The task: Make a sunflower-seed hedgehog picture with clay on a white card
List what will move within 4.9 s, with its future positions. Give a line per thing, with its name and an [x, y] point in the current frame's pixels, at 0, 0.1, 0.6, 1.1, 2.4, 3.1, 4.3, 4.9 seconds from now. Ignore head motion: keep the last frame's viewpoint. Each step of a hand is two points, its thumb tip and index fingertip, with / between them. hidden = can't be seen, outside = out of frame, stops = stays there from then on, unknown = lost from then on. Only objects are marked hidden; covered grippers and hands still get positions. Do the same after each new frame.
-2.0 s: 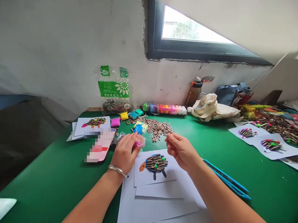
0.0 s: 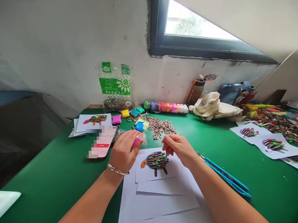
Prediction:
left hand: [141, 142]/[140, 133] [142, 142]/[141, 134] [143, 144]/[143, 136] [143, 145]/[145, 138] [156, 149]/[160, 154] [151, 145]/[153, 143] [154, 147]/[156, 155] [154, 146]/[153, 152]
right hand: [163, 137]/[163, 143] [162, 139]/[164, 145] [162, 140]/[164, 148] [161, 143]/[164, 150] [159, 150]/[150, 143] [145, 167]/[144, 140] [155, 151]/[151, 151] [159, 149]/[157, 152]

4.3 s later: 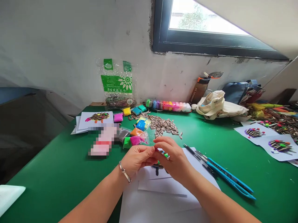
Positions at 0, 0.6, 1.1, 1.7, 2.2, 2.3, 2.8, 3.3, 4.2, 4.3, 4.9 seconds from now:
plastic bag of pink clay: [137, 141] [137, 141] [137, 141] [140, 140] [141, 138] [142, 138] [141, 139] [143, 137] hidden hidden [139, 137]
left hand: [156, 146]/[158, 154] [156, 144]/[155, 151] [147, 139]/[149, 143] [142, 142]/[142, 134] [140, 143]/[143, 134] [140, 144]/[143, 134] [141, 142]/[140, 131] [144, 142]/[147, 134] [149, 148]/[155, 144] [150, 149]/[155, 145] [151, 151]/[156, 148]
right hand: [157, 150]/[153, 150] [161, 148]/[159, 151] [162, 146]/[161, 151] [162, 145]/[161, 150] [163, 145]/[160, 150] [162, 146]/[161, 150] [163, 147]/[164, 152] [164, 148]/[161, 152] [164, 152]/[161, 157] [166, 152]/[162, 158] [169, 154]/[167, 162]

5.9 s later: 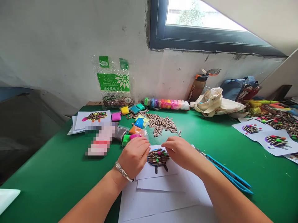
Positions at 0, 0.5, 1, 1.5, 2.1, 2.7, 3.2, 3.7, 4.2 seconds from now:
white card with seed and clay animal: [157, 161] [157, 161] [157, 161] [157, 160] [160, 154] [159, 149] [157, 147] [156, 147] [149, 141]
small pink clay ball: [159, 153] [159, 153] [159, 153] [159, 153] [163, 147] [162, 142] [159, 139] [159, 139] [152, 132]
left hand: [149, 149]/[153, 145] [149, 148]/[152, 150] [147, 147]/[150, 149] [143, 146]/[147, 146] [143, 143]/[146, 140] [150, 144]/[145, 150] [149, 142]/[143, 149] [147, 141]/[143, 149] [136, 133]/[141, 136]
right hand: [169, 147]/[164, 153] [171, 146]/[166, 146] [169, 147]/[164, 144] [171, 147]/[169, 148] [173, 138]/[172, 140] [170, 133]/[171, 133] [165, 136]/[163, 135] [167, 132]/[166, 135] [163, 136]/[159, 138]

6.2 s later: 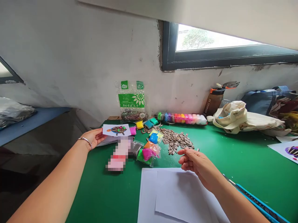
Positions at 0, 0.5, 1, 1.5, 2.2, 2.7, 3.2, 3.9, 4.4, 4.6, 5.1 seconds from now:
black pen: hidden hidden hidden [223, 179] [223, 179] [223, 179] [218, 175] [198, 169] [207, 174] [203, 176] [190, 179]
blank white card: [182, 196] [182, 196] [182, 196] [182, 196] [184, 193] [186, 191] [182, 184] [187, 190] [188, 194] [189, 197] [189, 197]
right hand: [184, 147]/[180, 154] [182, 149]/[179, 156] [183, 149]/[179, 156] [179, 160]/[177, 163] [205, 148]/[200, 150] [218, 166]/[219, 169] [212, 167]/[214, 171] [184, 159]/[177, 155] [190, 163]/[186, 163] [186, 165]/[182, 161] [189, 173]/[179, 163]

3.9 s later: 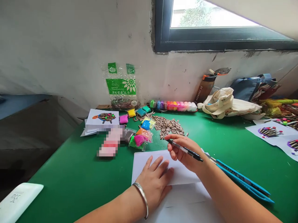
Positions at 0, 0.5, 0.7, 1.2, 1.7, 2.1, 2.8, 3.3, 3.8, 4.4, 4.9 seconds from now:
black pen: [185, 150] [193, 154] [189, 156] [178, 159] [175, 158] [176, 156] [170, 155] [173, 153] [174, 154] [175, 155] [173, 161]
blank white card: [175, 168] [175, 172] [176, 174] [176, 174] [176, 174] [176, 174] [172, 170] [174, 170] [175, 172] [174, 172] [175, 175]
left hand: [170, 187]/[175, 171] [168, 186]/[175, 177] [170, 189]/[177, 179] [172, 197]/[179, 185] [172, 196]/[180, 183] [169, 193]/[180, 183] [170, 189]/[178, 177] [171, 188]/[178, 177] [172, 195]/[177, 179] [168, 188]/[172, 169] [169, 192]/[170, 165]
right hand: [173, 142]/[167, 140] [179, 145]/[174, 146] [175, 148]/[171, 145] [177, 155]/[169, 147] [174, 153]/[167, 149] [172, 151]/[169, 148] [167, 145]/[170, 149] [168, 143]/[170, 148] [168, 143]/[169, 145] [169, 145]/[166, 143] [167, 151]/[162, 149]

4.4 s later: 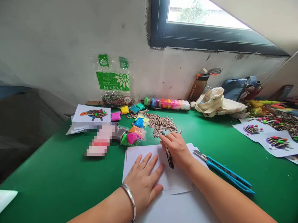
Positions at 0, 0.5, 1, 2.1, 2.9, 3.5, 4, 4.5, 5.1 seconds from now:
black pen: [168, 153] [167, 159] [166, 161] [184, 153] [178, 153] [174, 158] stops
left hand: [160, 186]/[164, 166] [162, 190]/[163, 162] [166, 188]/[160, 160] [154, 182]/[157, 163] [152, 181]/[155, 170] [148, 176]/[152, 174] stops
right hand: [163, 142]/[160, 140] [161, 148]/[156, 147] [164, 151]/[159, 151] [172, 142]/[169, 137] [164, 149]/[162, 149] [161, 159]/[159, 163] stops

